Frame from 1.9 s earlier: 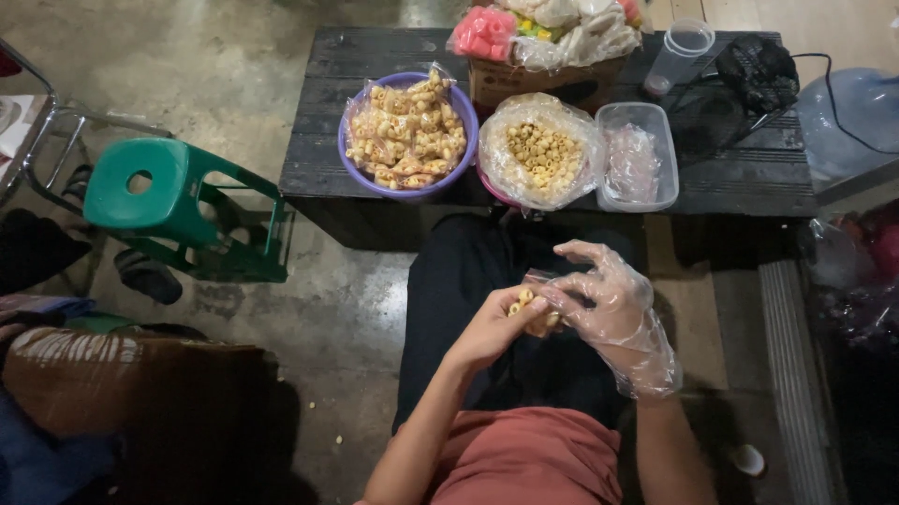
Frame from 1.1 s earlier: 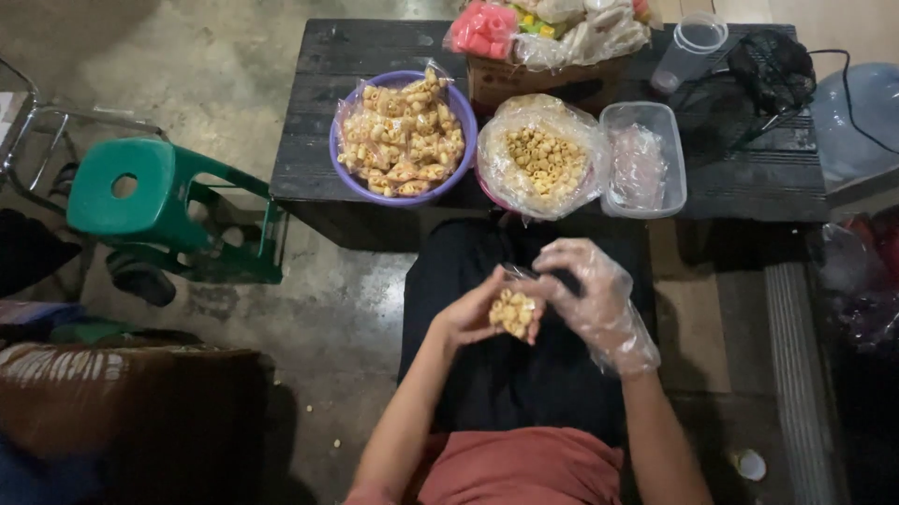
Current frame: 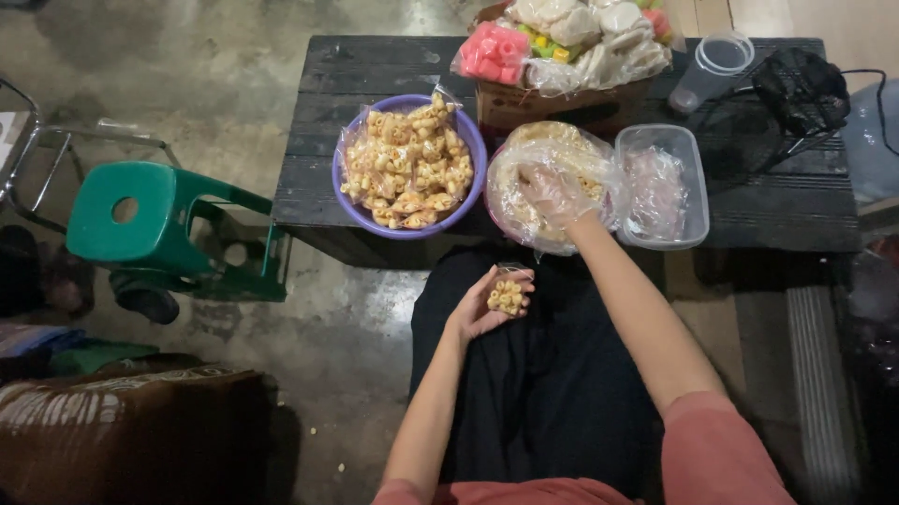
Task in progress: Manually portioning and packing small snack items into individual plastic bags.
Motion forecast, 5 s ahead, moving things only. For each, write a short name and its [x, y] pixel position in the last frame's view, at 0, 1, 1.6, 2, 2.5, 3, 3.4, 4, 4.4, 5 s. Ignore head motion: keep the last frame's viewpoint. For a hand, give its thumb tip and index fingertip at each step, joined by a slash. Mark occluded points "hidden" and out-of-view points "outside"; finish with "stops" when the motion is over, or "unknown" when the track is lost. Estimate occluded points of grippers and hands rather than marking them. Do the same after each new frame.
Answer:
small clear plastic bag filled with snacks: [510, 292] [515, 297] [517, 308] [520, 310] [523, 314] [541, 338] [562, 391] [579, 432] [582, 442] [618, 460]
left hand: [493, 265]/[531, 273] [502, 275]/[533, 278] [517, 301]/[534, 287] [518, 299]/[535, 286] [518, 291]/[541, 281] [547, 354]/[538, 305] [558, 393]/[552, 362] [579, 433]/[569, 393] [590, 445]/[576, 410] [633, 403]/[665, 414]
right hand: [515, 189]/[518, 176] [535, 205]/[539, 197] [526, 306]/[526, 289] [536, 308]/[528, 296] [533, 317]/[532, 312] [563, 360]/[569, 350] [590, 415]/[591, 410] [613, 475]/[615, 470] [619, 475]/[617, 466] [655, 465]/[649, 454]

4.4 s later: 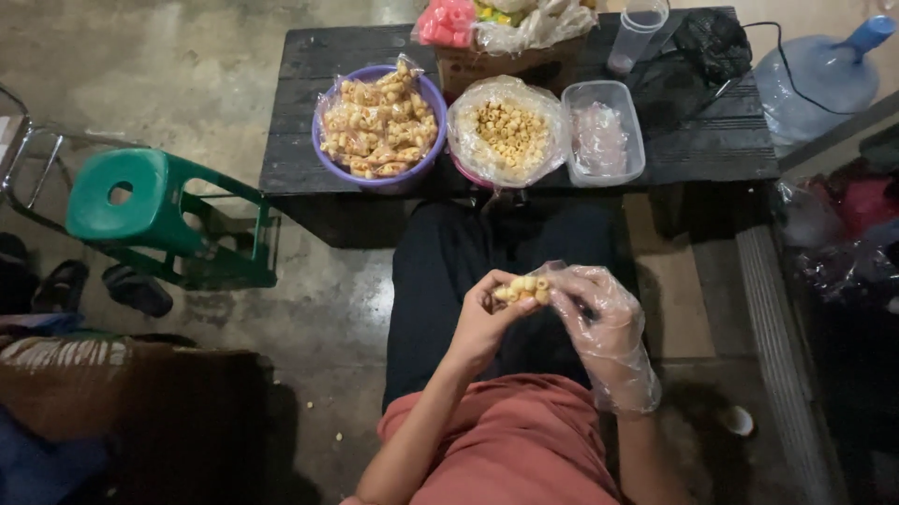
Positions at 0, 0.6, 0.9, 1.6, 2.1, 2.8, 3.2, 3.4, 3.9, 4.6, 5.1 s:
small clear plastic bag filled with snacks: [525, 289] [545, 277] [527, 275] [508, 243] [448, 214] [465, 197] [472, 198] [465, 194] [474, 207] [480, 194] [503, 217]
left hand: [537, 302]/[526, 282] [556, 235]/[586, 253] [523, 231]/[561, 265] [503, 213]/[528, 224] [431, 196]/[462, 186] [456, 188]/[467, 168] [473, 190]/[468, 167] [460, 181]/[471, 170] [449, 184]/[493, 184] [501, 203]/[481, 167] [539, 232]/[518, 181]
right hand: [548, 290]/[546, 283] [565, 258]/[559, 248] [546, 256]/[539, 244] [518, 232]/[514, 220] [508, 150]/[503, 138] [500, 158]/[499, 142] [498, 151]/[489, 149] [490, 153]/[482, 141] [491, 155]/[487, 148] [508, 137]/[518, 130] [511, 199]/[513, 183]

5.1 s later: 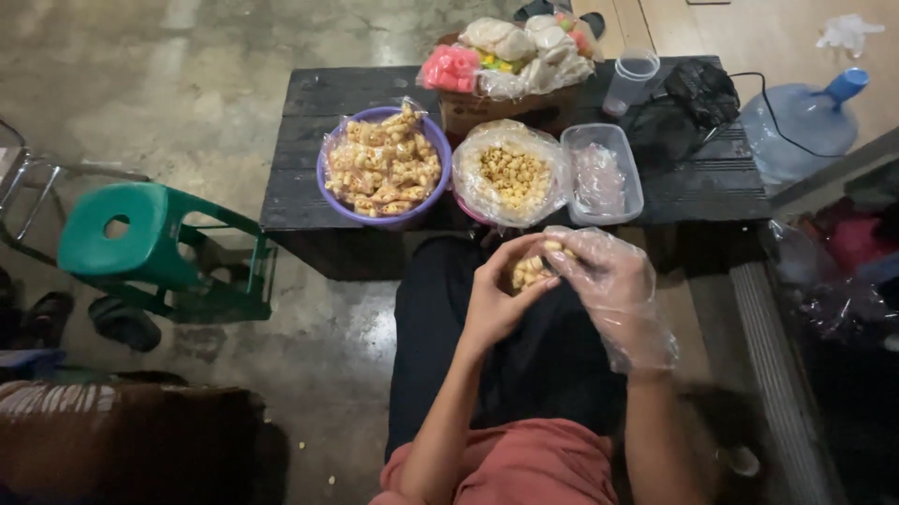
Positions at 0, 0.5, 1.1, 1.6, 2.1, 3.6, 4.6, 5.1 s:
small clear plastic bag filled with snacks: [531, 268] [526, 273] [527, 271] [524, 282] [507, 262] [483, 238] [527, 266] [530, 266]
left hand: [568, 284]/[546, 232] [559, 287]/[539, 236] [545, 280]/[538, 240] [522, 263]/[531, 248] [494, 252]/[521, 243] [485, 231]/[479, 207] [561, 286]/[539, 237] [561, 283]/[537, 234]
right hand: [543, 253]/[545, 237] [555, 264]/[534, 237] [533, 268]/[532, 262] [534, 267]/[534, 262] [546, 238]/[544, 228] [511, 180]/[506, 187] [542, 242]/[536, 222] [564, 228]/[548, 206]

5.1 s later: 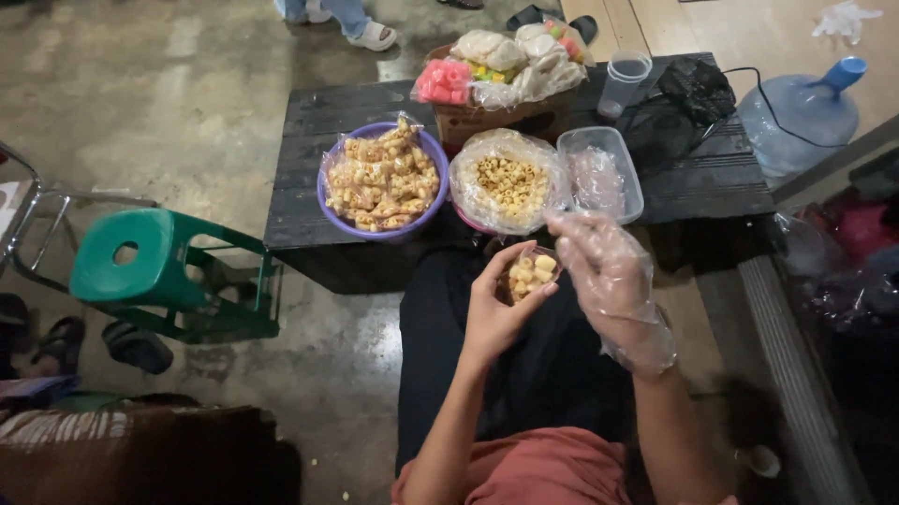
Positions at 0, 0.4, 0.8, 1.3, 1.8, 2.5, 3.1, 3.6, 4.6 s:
small clear plastic bag filled with snacks: [531, 275] [533, 270] [542, 276] [521, 267] [404, 164] [425, 172] hidden hidden hidden
left hand: [563, 290]/[537, 242] [566, 290]/[540, 237] [565, 294]/[552, 244] [525, 259]/[521, 252] [407, 154]/[401, 156] [424, 179]/[424, 178] [511, 273]/[516, 275] [569, 271]/[571, 277] [595, 218]/[596, 194]
right hand: [562, 236]/[545, 215] [558, 255]/[533, 222] [554, 266]/[551, 255] [536, 265]/[545, 241] [556, 243]/[556, 234] [625, 187]/[632, 193] [640, 188]/[637, 188] [601, 214]/[608, 219] [656, 198]/[655, 199]

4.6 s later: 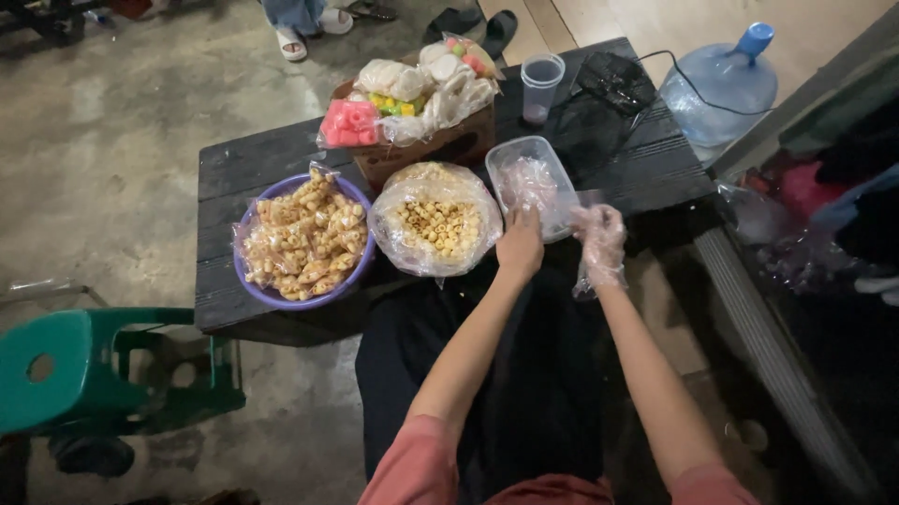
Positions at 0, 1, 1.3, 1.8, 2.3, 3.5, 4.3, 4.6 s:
small clear zip plastic bag: [583, 209] [516, 404] [499, 443] [474, 461] [488, 468] hidden [453, 402] [421, 371]
left hand: [536, 232]/[533, 207] [495, 407]/[544, 413] [469, 424]/[513, 399] [447, 440]/[517, 423] [478, 459]/[516, 449] outside/[523, 463] [440, 387]/[476, 368] [387, 345]/[435, 328]
right hand: [591, 202]/[591, 203] [518, 410]/[512, 400] [500, 441]/[493, 426] [485, 452]/[485, 442] [479, 478]/[472, 457] [496, 495]/[496, 496] [462, 406]/[448, 392] [446, 251]/[441, 236]

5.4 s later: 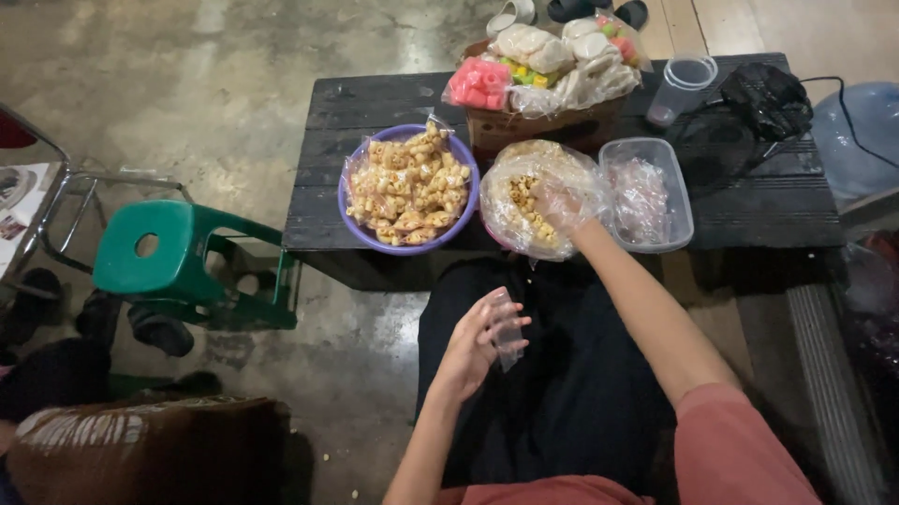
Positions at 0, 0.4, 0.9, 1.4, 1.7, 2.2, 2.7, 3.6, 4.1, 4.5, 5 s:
small clear zip plastic bag: [506, 334] [504, 330] [505, 332] [555, 394] [552, 404] [550, 411] [551, 414] [563, 383] [566, 396] stops
left hand: [487, 307]/[504, 290] [494, 309]/[502, 287] [523, 337]/[502, 298] [590, 415]/[566, 357] [582, 426]/[559, 367] [588, 431]/[562, 368] [583, 433]/[568, 367] [556, 382]/[550, 364] [558, 385]/[555, 378] [549, 385]/[548, 371] [562, 401]/[554, 372]
right hand: [538, 196]/[531, 192] [528, 209]/[529, 208] [544, 242]/[529, 232] [572, 381]/[577, 365] [575, 402]/[579, 388] [570, 408]/[563, 375] [571, 411]/[566, 361] [574, 416]/[572, 403] [571, 414]/[572, 410] [580, 407]/[582, 407] [564, 417]/[560, 403]

